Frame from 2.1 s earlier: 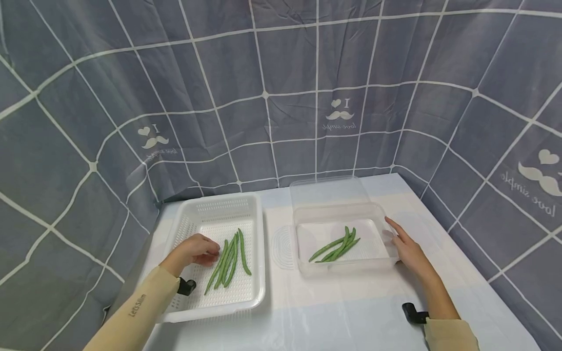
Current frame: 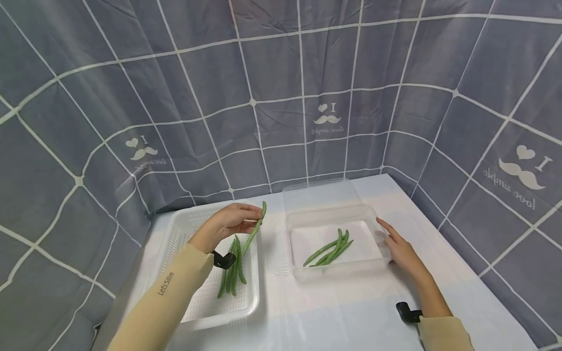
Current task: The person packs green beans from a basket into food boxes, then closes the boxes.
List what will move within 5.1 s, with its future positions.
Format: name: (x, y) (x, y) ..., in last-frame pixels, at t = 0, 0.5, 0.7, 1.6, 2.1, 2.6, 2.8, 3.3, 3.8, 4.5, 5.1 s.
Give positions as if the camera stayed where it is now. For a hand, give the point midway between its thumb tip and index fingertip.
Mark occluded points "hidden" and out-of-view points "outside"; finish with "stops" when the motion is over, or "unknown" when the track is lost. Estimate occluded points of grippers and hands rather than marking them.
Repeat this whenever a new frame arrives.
green bean: (255, 230) (300, 229) (308, 231) (329, 247) stops
green bean: (224, 279) (224, 279) (224, 279) (224, 279) (224, 279) (224, 279) (224, 279) (224, 279) (224, 279) (224, 279) (227, 268)
left hand: (261, 215) (306, 216) (316, 219) (337, 236) (336, 239) (330, 225) (320, 217) (263, 216) (229, 232) (222, 256) (226, 260)

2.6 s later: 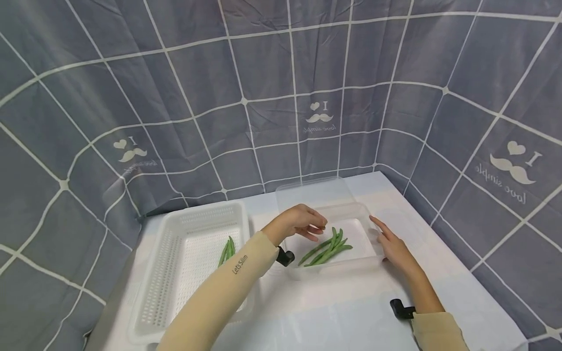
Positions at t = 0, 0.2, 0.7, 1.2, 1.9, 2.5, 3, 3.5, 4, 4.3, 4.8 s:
green bean: (215, 277) (215, 277) (215, 277) (215, 277) (215, 277) (219, 270) (221, 262) (229, 235) (290, 221) (313, 227) (322, 240)
left hand: (324, 224) (313, 216) (256, 216) (222, 233) (215, 258) (219, 262) (220, 255) (229, 224) (291, 209) (315, 217) (325, 233)

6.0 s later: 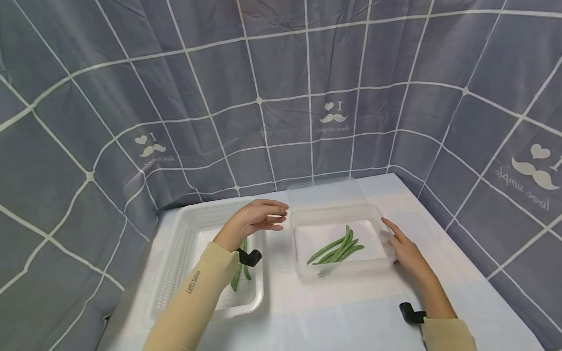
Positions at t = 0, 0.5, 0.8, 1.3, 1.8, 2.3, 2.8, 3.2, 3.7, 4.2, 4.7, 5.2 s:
green bean: (236, 273) (236, 273) (236, 273) (236, 273) (241, 261) (242, 258) (237, 248) (241, 234) (284, 222) (312, 224) (328, 235) (336, 244)
left hand: (283, 212) (231, 230) (229, 244) (241, 249) (246, 250) (242, 247) (236, 238) (240, 219) (280, 202) (312, 205) (331, 218) (340, 233)

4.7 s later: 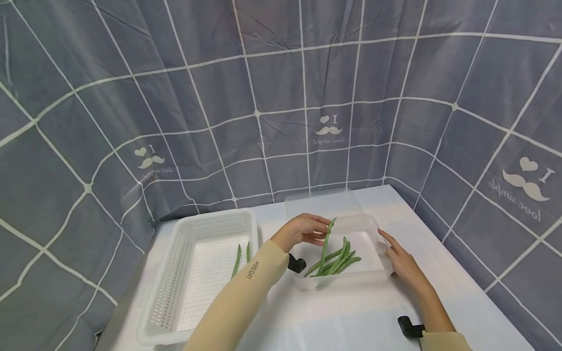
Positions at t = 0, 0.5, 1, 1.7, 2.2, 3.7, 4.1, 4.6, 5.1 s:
green bean: (326, 245) (334, 254) (330, 259) (330, 259) (330, 259) hidden hidden hidden hidden
green bean: (237, 263) (237, 263) (237, 263) (237, 263) (237, 263) (235, 269) (237, 267) (237, 255) (252, 238)
left hand: (328, 228) (338, 243) (337, 243) (289, 228) (231, 233) (236, 262) (237, 263) (238, 250) (252, 232)

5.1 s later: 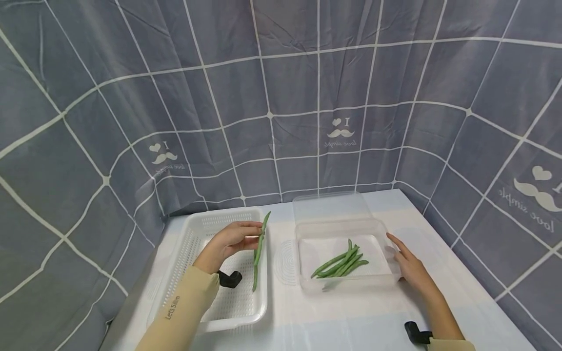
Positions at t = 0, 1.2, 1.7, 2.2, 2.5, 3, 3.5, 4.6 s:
green bean: (262, 237) (333, 262) (315, 258) stops
green bean: (256, 270) (256, 270) (256, 270) (256, 270) (256, 270) (256, 270) (258, 265) (275, 231)
left hand: (261, 231) (330, 247) (320, 240) (266, 227) (244, 240) (246, 253) (253, 257) (274, 223)

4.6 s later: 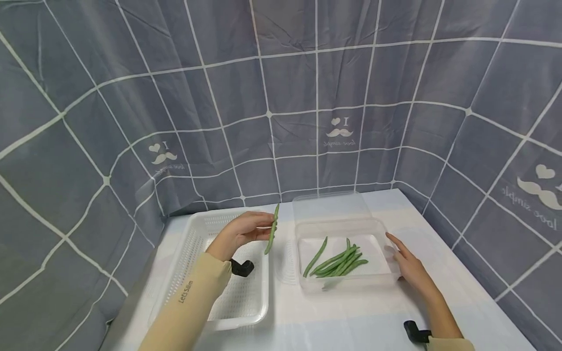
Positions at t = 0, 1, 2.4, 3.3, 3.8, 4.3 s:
green bean: (273, 229) (328, 252) (318, 259) stops
left hand: (274, 222) (329, 244) (298, 203) (281, 199) (286, 203) (288, 207)
right hand: (390, 243) (390, 243) (392, 233) (378, 197) (374, 198) (372, 203)

